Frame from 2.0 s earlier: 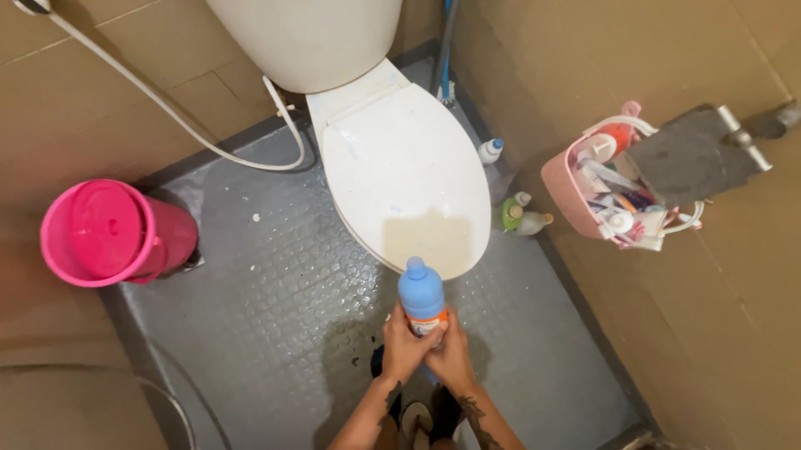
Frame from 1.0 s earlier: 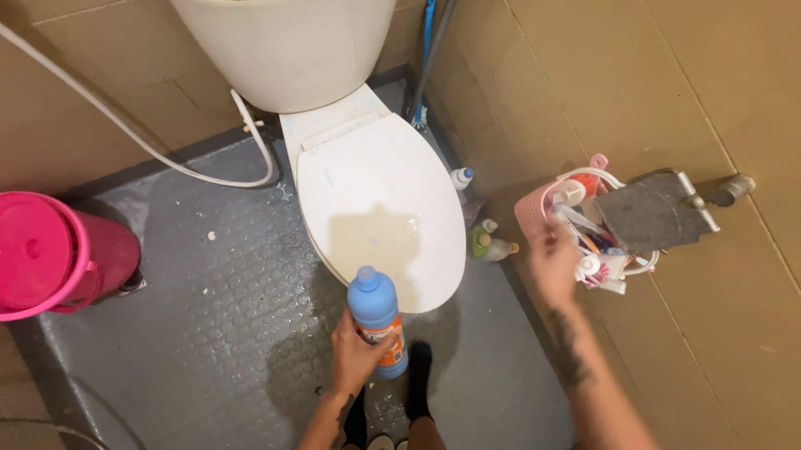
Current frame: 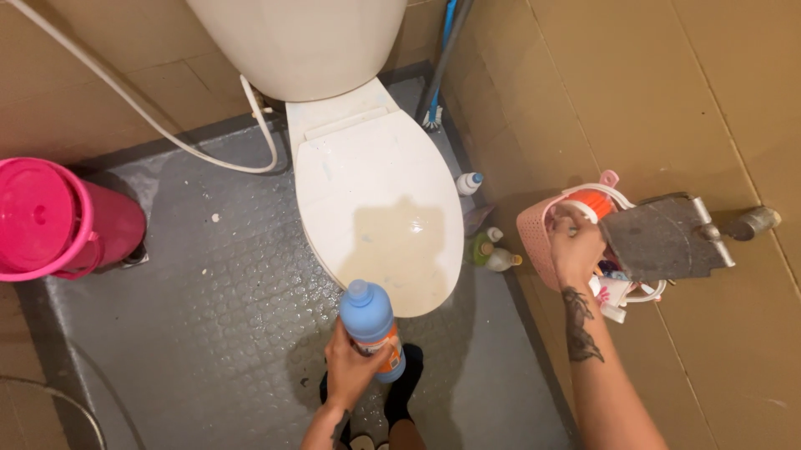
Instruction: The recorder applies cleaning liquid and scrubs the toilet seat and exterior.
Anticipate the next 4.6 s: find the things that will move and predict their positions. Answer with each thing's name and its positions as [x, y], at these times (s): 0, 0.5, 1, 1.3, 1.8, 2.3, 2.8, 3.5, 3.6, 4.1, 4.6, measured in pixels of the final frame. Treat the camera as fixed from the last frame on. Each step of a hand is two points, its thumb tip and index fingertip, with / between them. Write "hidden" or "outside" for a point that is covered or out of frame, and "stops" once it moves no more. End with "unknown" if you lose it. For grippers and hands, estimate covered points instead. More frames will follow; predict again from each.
blue cleaner bottle with orange label: [372, 330] [364, 340] [366, 355] [345, 366] [308, 354] [95, 231] outside outside outside outside outside
white scrub brush with orange bristles: [586, 206] [602, 208] [615, 228] [573, 265] [403, 207] [50, 105] outside outside outside outside outside
left hand: [394, 340]/[364, 308] [385, 349]/[352, 314] [388, 364]/[349, 323] [370, 376]/[325, 339] [347, 431]/[307, 321] [112, 315]/[110, 187] outside outside outside outside outside
right hand: [564, 218]/[558, 210] [584, 231]/[603, 223] [594, 250]/[649, 248] [581, 262]/[625, 266] [417, 204]/[441, 168] [144, 130]/[167, 87] outside outside outside unknown

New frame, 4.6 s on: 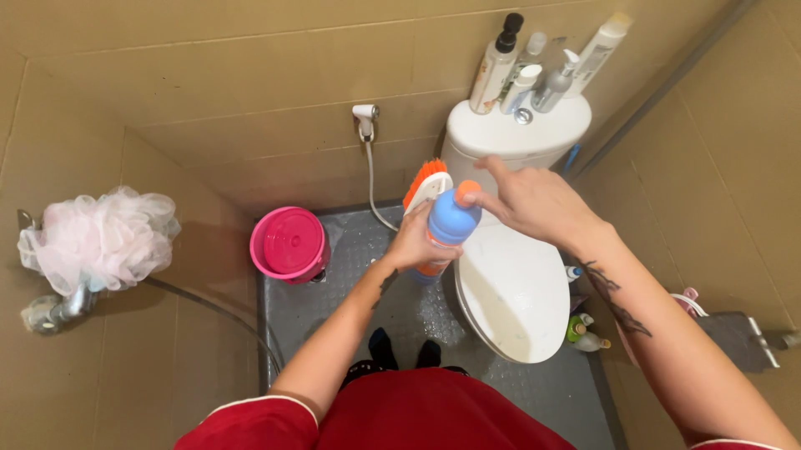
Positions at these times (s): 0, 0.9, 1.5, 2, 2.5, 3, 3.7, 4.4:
blue cleaner bottle with orange label: [447, 229] [452, 239] [461, 249] [463, 255] [476, 256] [528, 284] [627, 380] [575, 366]
white scrub brush with orange bristles: [428, 189] [441, 196] [448, 208] [450, 211] [471, 217] [512, 245] [557, 299] [518, 286]
small orange bottle cap: [468, 193] [475, 203] [484, 191] [496, 214] [507, 236] [568, 281] [651, 384] [591, 373]
left hand: [460, 253]/[447, 199] [460, 264]/[458, 217] [471, 280]/[477, 229] [487, 276]/[479, 225] [502, 282]/[494, 237] [531, 315]/[533, 263] [579, 329]/[568, 309] [529, 304]/[524, 294]
right hand: [471, 201]/[485, 171] [463, 212]/[477, 199] [464, 216]/[479, 210] [475, 215]/[486, 196] [488, 230]/[512, 225] [550, 273]/[572, 281] [640, 377]/[657, 378] [584, 368]/[599, 371]

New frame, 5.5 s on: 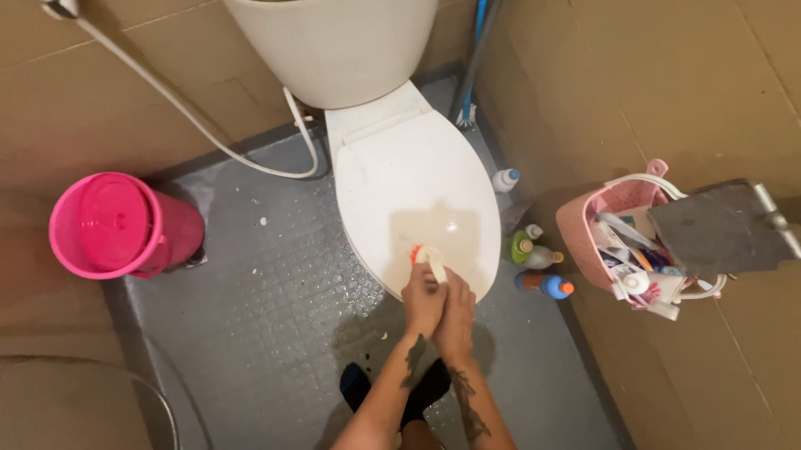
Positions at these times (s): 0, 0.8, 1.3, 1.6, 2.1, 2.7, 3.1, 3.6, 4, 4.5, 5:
white scrub brush with orange bristles: [429, 264] [439, 291] [495, 283] [453, 276] [435, 282] [475, 253] [438, 269] [440, 246] [410, 230] [403, 188] [367, 161]
left hand: [445, 282]/[434, 271] [396, 297]/[392, 293] [390, 296]/[387, 291] [393, 294]/[390, 290] [390, 292]/[387, 288] [380, 282]/[377, 278] [378, 280]/[375, 276] [371, 279]/[369, 275] [366, 275]/[364, 273] stops
right hand: [430, 300]/[448, 267] [433, 314]/[449, 282] [478, 291]/[500, 279] [453, 293]/[480, 272] [442, 300]/[435, 271] [453, 269]/[484, 251] [426, 286]/[445, 261] [431, 264]/[457, 237] [405, 248]/[419, 219] [397, 209]/[416, 181] [367, 185]/[383, 157]

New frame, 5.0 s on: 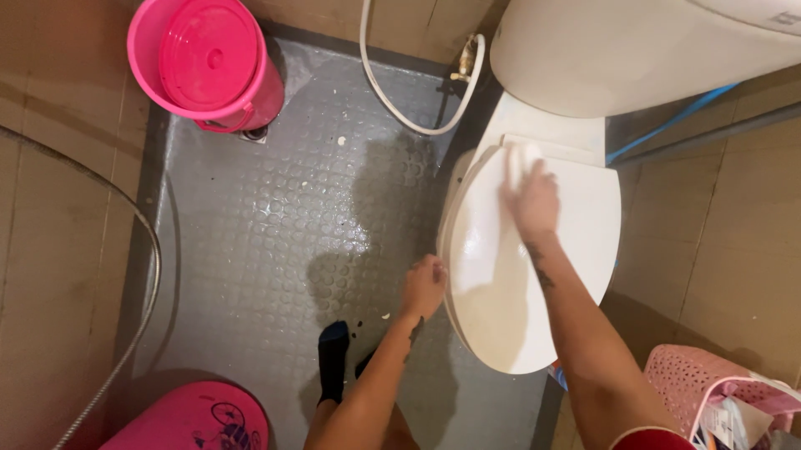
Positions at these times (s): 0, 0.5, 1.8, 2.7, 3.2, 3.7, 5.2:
white scrub brush with orange bristles: [521, 169] [485, 203] [498, 313] [536, 357] [565, 342] [614, 286] [630, 211]
left hand: [442, 271]/[439, 265] [440, 274]/[437, 269] [437, 304]/[433, 297] [471, 315]/[467, 308] [492, 291]/[491, 284] [517, 251]/[515, 245] [535, 196]/[535, 191]
right hand: [504, 192]/[538, 175] [484, 217]/[509, 185] [494, 332]/[508, 299] [524, 366]/[547, 355] [541, 344]/[579, 345] [591, 284]/[622, 288] [613, 200]/[644, 215]

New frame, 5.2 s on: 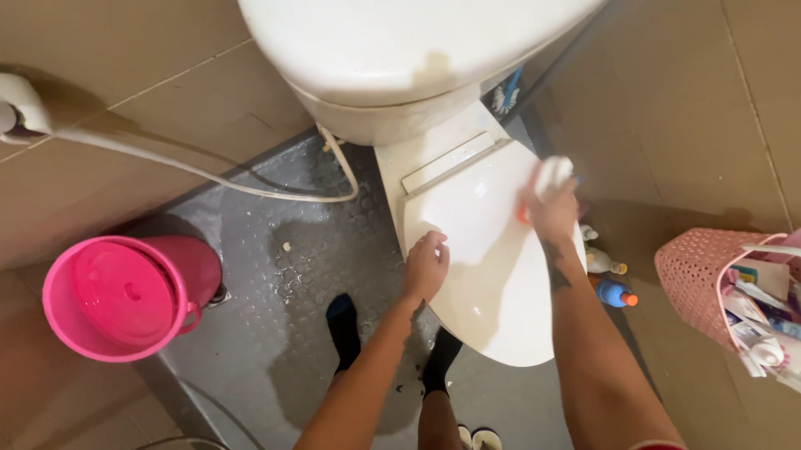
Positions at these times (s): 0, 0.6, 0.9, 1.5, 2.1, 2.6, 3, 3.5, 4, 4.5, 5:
white scrub brush with orange bristles: [546, 185] [520, 142] [463, 181] [505, 149] [505, 144] [514, 140] [503, 137] [432, 170] [408, 164] [442, 191] [483, 171]
left hand: [446, 245]/[443, 239] [438, 250]/[436, 242] [436, 252]/[433, 244] [428, 259]/[428, 253] [422, 257]/[421, 249] [414, 258]/[412, 248] [417, 262]/[415, 252] [399, 276]/[398, 266] [381, 279]/[382, 271] [387, 284]/[386, 275] [390, 290]/[389, 279]
right hand: [523, 188]/[563, 175] [502, 150]/[534, 134] [453, 179]/[479, 158] [489, 136]/[525, 121] [489, 121]/[516, 114] [497, 113]/[515, 107] [481, 111]/[502, 99] [426, 145]/[453, 157] [408, 144]/[440, 168] [439, 156]/[465, 159] [483, 147]/[506, 143]

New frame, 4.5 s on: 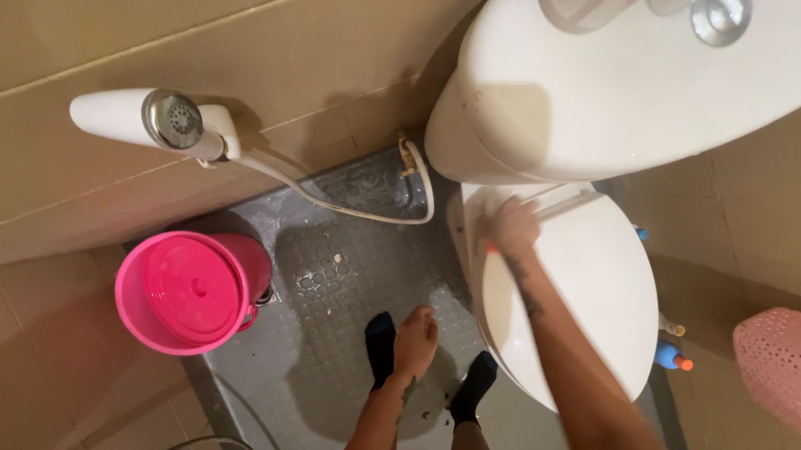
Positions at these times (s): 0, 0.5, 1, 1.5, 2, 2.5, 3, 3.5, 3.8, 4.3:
white scrub brush with orange bristles: [492, 233] [533, 218] [561, 208] [539, 206] [531, 203] [557, 197] [524, 212] [483, 236] [531, 220] [581, 235]
left hand: [432, 321]/[431, 311] [434, 327]/[433, 315] [442, 329]/[442, 318] [447, 330]/[446, 319] [464, 329]/[462, 318] [493, 286]/[490, 276] [485, 330]/[480, 311] [480, 344]/[474, 327] [474, 349]/[468, 331] [459, 339]/[458, 327]
right hand: [495, 199]/[518, 204] [537, 195]/[560, 194] [545, 182]/[563, 165] [534, 185]/[564, 183] [518, 188]/[550, 184] [533, 177]/[571, 177] [516, 203]/[540, 197] [473, 229]/[499, 213] [517, 196]/[558, 196] [573, 238]/[603, 233]

